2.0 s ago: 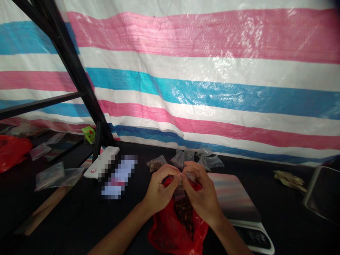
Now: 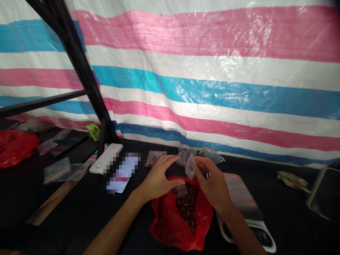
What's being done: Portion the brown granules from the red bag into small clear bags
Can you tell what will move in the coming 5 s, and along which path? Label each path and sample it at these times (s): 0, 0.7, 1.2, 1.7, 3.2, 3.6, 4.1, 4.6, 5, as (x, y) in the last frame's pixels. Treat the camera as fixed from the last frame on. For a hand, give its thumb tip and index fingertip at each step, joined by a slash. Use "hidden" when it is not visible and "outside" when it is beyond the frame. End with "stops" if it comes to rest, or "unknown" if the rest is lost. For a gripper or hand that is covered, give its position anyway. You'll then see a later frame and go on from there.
red plastic bag of brown granules: (182, 214) (182, 214) (182, 214) (182, 214) (178, 192) (180, 190) (180, 192) (175, 191) (176, 189)
small clear zip bag: (190, 166) (167, 165) (168, 164) (166, 164) (170, 173) (170, 173) (168, 170) (167, 168) (165, 162)
small clear plastic scoop cup: (181, 191) (181, 191) (181, 187) (191, 185) (191, 182) (195, 179) (186, 182) (183, 181) (184, 172)
left hand: (184, 181)/(182, 158) (174, 159)/(170, 156) (174, 159)/(171, 158) (174, 164)/(171, 164) (169, 178)/(178, 168) (170, 178)/(177, 168) (173, 181)/(178, 166) (180, 172)/(178, 165) (170, 163)/(168, 152)
right hand: (195, 165)/(191, 160) (190, 195)/(176, 185) (187, 193)/(176, 184) (196, 188)/(185, 182) (198, 190)/(186, 180) (199, 182)/(188, 175) (190, 185)/(181, 178) (184, 186)/(179, 178) (189, 178)/(183, 168)

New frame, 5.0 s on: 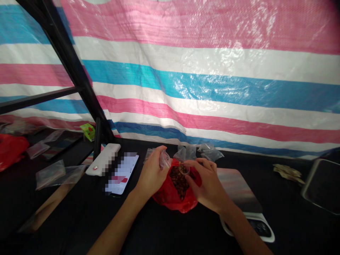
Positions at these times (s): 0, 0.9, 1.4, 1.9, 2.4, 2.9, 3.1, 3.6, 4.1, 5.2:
small clear zip bag: (165, 161) (174, 172) (177, 173) (181, 178) (175, 165) (178, 187) (175, 178) (171, 173) (174, 168) (167, 165)
small clear plastic scoop cup: (184, 169) (181, 174) (183, 174) (187, 175) (194, 166) (190, 184) (187, 183) (184, 181) (187, 166) (186, 174)
left hand: (170, 162)/(168, 150) (181, 176)/(177, 169) (186, 179)/(181, 170) (192, 185)/(185, 174) (178, 168)/(178, 166) (174, 216)/(180, 186) (178, 194)/(177, 180) (175, 193)/(179, 174) (173, 173)/(177, 168) (170, 167)/(166, 165)
right hand: (190, 176)/(183, 165) (188, 177)/(177, 170) (184, 180)/(179, 168) (189, 181)/(186, 172) (198, 170)/(193, 162) (200, 185)/(191, 182) (193, 188)/(183, 184) (188, 185)/(177, 178) (191, 173)/(187, 161) (191, 177)/(185, 170)

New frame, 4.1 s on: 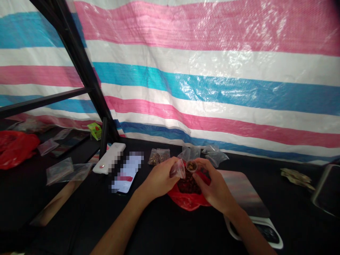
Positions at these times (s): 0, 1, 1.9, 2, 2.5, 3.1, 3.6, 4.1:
red plastic bag of brown granules: (189, 191) (189, 191) (184, 191) (185, 192) (183, 194) (179, 193) stops
small clear zip bag: (178, 169) (172, 165) (171, 169) (171, 168) (171, 167) (166, 160) (177, 172) (178, 171)
small clear plastic scoop cup: (192, 167) (190, 175) (194, 174) (195, 175) (187, 178) (183, 177) (187, 170) (187, 167)
left hand: (178, 174)/(182, 169) (174, 168)/(171, 166) (173, 176)/(177, 172) (174, 176)/(179, 172) (178, 176)/(181, 169) (178, 162)/(173, 162) (181, 170)/(179, 172) (188, 175)/(183, 173)
right hand: (195, 174)/(192, 163) (195, 179)/(189, 171) (199, 177)/(194, 171) (200, 178)/(193, 173) (195, 184)/(184, 174) (191, 181)/(185, 175) (193, 176)/(189, 166) (194, 176)/(190, 165)

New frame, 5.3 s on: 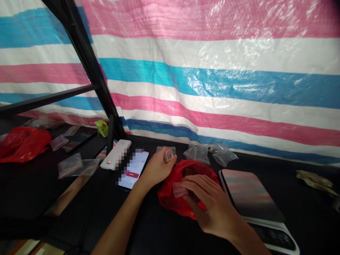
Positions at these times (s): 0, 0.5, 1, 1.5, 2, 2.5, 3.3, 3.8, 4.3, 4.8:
red plastic bag of brown granules: (187, 188) (188, 190) (187, 189) (190, 187) (188, 187) (193, 198) (193, 198) (192, 191) (188, 195) (195, 199)
small clear zip bag: (168, 156) (170, 171) (165, 162) (165, 164) (166, 155) (184, 171) (182, 172) (179, 175) (179, 170) (180, 169)
small clear plastic scoop cup: (180, 189) (187, 190) (188, 184) (185, 189) (191, 176) (195, 168) (198, 184) (200, 173) (190, 177) (197, 168)
left hand: (176, 156)/(171, 161) (179, 185)/(177, 176) (173, 169)/(173, 167) (175, 165)/(174, 165) (175, 162)/(173, 160) (194, 176)/(190, 174) (183, 170)/(183, 172) (173, 180)/(180, 176) (180, 177)/(181, 173) (182, 171)/(181, 172)
right hand: (191, 194)/(181, 185) (194, 197)/(181, 188) (195, 193)/(184, 184) (189, 195)/(181, 187) (196, 184)/(192, 176) (204, 179)/(197, 166) (199, 185)/(191, 180) (206, 177)/(194, 169) (194, 181)/(187, 173) (201, 172)/(196, 164)

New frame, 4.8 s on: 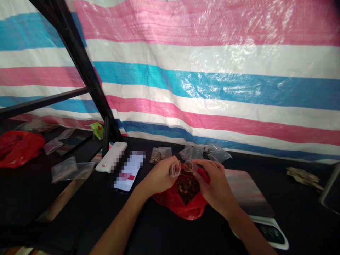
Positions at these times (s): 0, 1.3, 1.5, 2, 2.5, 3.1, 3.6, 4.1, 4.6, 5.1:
small clear zip bag: (175, 169) (174, 164) (181, 172) (193, 172) (243, 180) (239, 184) (239, 184) (239, 181) (207, 187) (215, 188)
small clear plastic scoop cup: (190, 167) (185, 177) stops
left hand: (177, 172)/(176, 173) (182, 165)/(179, 163) (185, 172)/(185, 164) (199, 185)/(195, 158) (178, 167)/(182, 165) (179, 162)/(185, 162) (173, 156)/(178, 157) (172, 156)/(177, 158) (175, 158)/(181, 162) (175, 158)/(181, 162)
right hand: (196, 172)/(191, 164) (194, 174)/(190, 174) (191, 179)/(187, 168) (204, 167)/(202, 165) (234, 171)/(232, 171) (246, 155)/(234, 156) (240, 165)/(236, 157) (234, 187)/(233, 174) (205, 190)/(200, 182) (213, 192)/(209, 181)

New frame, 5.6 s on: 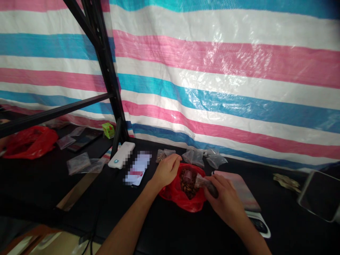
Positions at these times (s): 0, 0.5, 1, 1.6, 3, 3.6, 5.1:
small clear zip bag: (206, 185) (209, 185) (235, 184) (220, 175) hidden (238, 188) (195, 173)
left hand: (179, 158)/(183, 161) (179, 158)/(183, 161) (180, 158)/(183, 162) (213, 181)/(211, 179) (214, 164)/(214, 167) (207, 171)/(210, 173) (191, 167)/(194, 167)
right hand: (205, 187)/(202, 181) (204, 187)/(203, 180) (234, 186)/(236, 177) (215, 185)/(208, 180) (215, 183)/(208, 180) (269, 194)/(264, 189) (203, 166)/(204, 161)

